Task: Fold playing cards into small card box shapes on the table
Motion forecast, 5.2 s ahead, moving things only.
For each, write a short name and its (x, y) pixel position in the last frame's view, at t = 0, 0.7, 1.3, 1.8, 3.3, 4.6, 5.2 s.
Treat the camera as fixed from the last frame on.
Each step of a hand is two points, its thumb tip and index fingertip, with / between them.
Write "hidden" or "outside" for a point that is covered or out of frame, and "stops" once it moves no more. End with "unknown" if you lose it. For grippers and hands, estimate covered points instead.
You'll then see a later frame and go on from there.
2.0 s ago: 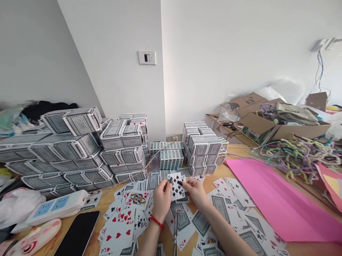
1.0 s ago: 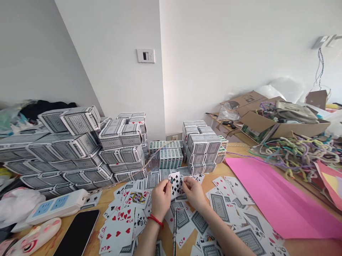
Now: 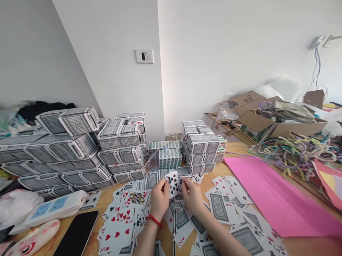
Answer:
left hand: (170, 182)/(167, 193) (169, 182)/(165, 194) (174, 185)/(171, 191) (177, 186)/(174, 182) (170, 181)/(172, 180) (173, 183)/(172, 174) (173, 184)/(173, 176)
right hand: (182, 183)/(179, 181) (181, 188)/(179, 186) (177, 187)/(181, 190) (176, 191)/(179, 194) (181, 184)/(180, 182) (182, 181)/(180, 183) (182, 181)/(181, 184)

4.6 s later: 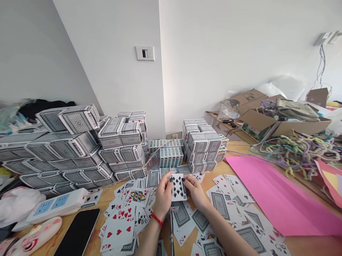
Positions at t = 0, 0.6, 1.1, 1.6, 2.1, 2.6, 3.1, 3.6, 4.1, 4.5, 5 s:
left hand: (174, 182)/(173, 173) (174, 182)/(174, 174) (172, 182)/(174, 174) (172, 182)/(175, 177) (173, 181)/(176, 178) (174, 183)/(178, 180) stops

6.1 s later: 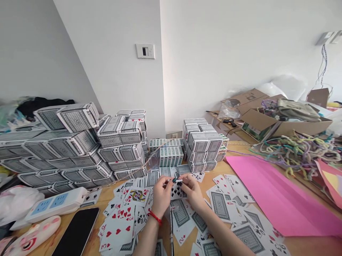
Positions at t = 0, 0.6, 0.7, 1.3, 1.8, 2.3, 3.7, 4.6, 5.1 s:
black-suited playing cards: (177, 188) (178, 190) (178, 189) (177, 185) (176, 181) (173, 183) (178, 182) (178, 186) (178, 186)
left hand: (173, 180)/(175, 181) (175, 183)/(178, 184) (174, 183)/(178, 184) (174, 180)/(173, 174) (176, 185)/(175, 187) (169, 179)/(170, 179) (172, 180)/(173, 176) stops
right hand: (181, 183)/(180, 181) (180, 181)/(180, 184) (181, 182)/(180, 185) (183, 178)/(181, 180) (184, 177)/(180, 173) (180, 181)/(178, 174) (185, 177)/(183, 179) (184, 180)/(183, 182) (184, 181)/(183, 181)

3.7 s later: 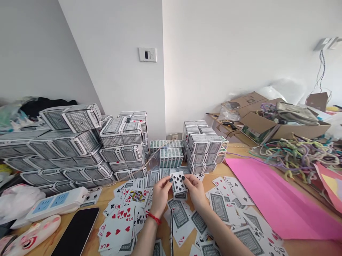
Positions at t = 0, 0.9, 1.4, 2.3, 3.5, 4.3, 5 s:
black-suited playing cards: (178, 183) (177, 187) (178, 187) (176, 188) (173, 189) (173, 191) (173, 187)
right hand: (185, 179)/(183, 180) (184, 181)/(183, 183) (183, 183)/(183, 182) (183, 179)/(184, 184) (177, 186)/(178, 189) (178, 188)/(177, 192) (176, 184)/(176, 184)

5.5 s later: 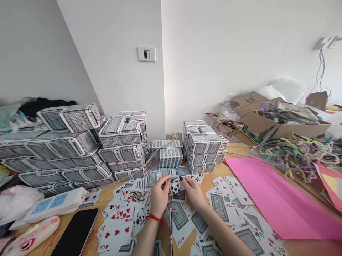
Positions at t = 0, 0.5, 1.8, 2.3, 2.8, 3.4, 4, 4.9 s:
left hand: (171, 181)/(173, 177) (175, 184)/(178, 179) (173, 183)/(174, 177) (175, 188)/(176, 192) (182, 192)/(173, 193) (180, 191)/(175, 192) (180, 193)/(175, 194) (179, 193)/(176, 196)
right hand: (181, 179)/(178, 183) (182, 178)/(179, 184) (185, 176)/(181, 181) (183, 177)/(180, 182) (185, 176)/(184, 179) (182, 178)/(182, 178) (181, 179)/(181, 177) (180, 180)/(180, 176)

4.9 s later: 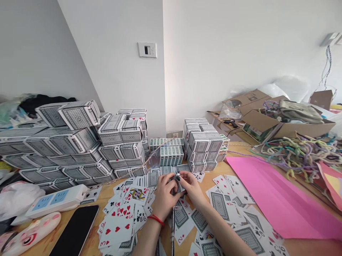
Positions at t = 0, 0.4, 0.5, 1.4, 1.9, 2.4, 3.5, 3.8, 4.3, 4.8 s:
left hand: (180, 191)/(176, 194) (180, 192)/(176, 194) (180, 192)/(176, 194) (181, 193)/(178, 194) (180, 193)/(179, 193) (179, 192)/(178, 194) (175, 187)/(175, 178) (173, 178)/(177, 178) (175, 181)/(178, 177) (180, 186)/(178, 175)
right hand: (180, 178)/(180, 174) (180, 177)/(178, 175) (180, 177)/(178, 176) (181, 176)/(178, 177) (181, 176)/(178, 177) (180, 178)/(179, 177) (181, 180)/(186, 170) (176, 187)/(185, 171) (175, 188)/(181, 170) (186, 178)/(185, 166)

